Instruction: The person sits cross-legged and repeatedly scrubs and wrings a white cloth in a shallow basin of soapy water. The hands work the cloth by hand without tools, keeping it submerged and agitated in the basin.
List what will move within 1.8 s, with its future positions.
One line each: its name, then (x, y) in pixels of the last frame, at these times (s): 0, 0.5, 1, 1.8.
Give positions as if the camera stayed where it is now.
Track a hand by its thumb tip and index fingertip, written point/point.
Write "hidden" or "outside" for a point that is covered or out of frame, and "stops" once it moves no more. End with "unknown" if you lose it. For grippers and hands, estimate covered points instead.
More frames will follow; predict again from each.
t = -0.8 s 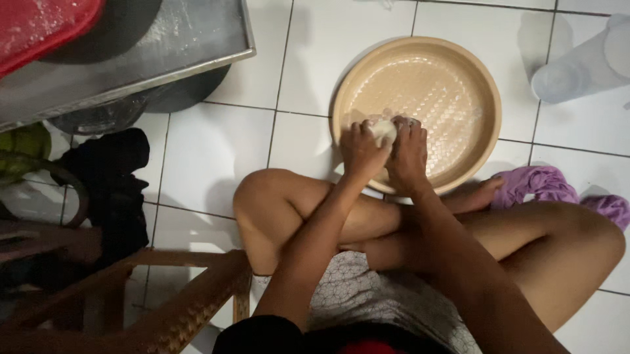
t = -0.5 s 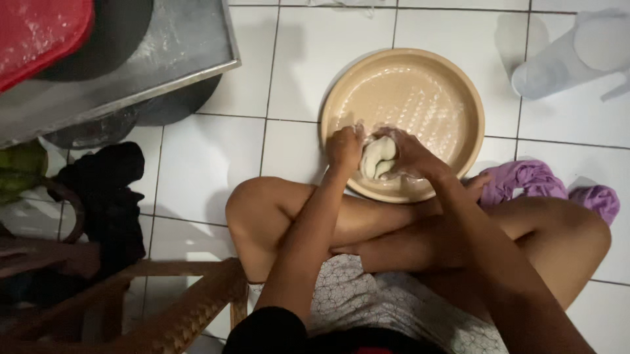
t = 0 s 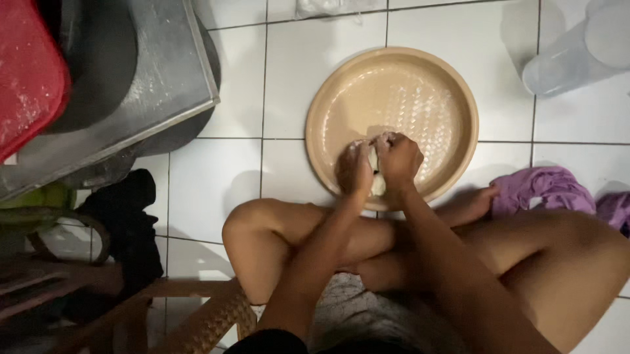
right hand: (379, 138)/(384, 143) (376, 133)/(372, 135) (376, 175)/(368, 139) (384, 126)/(383, 130)

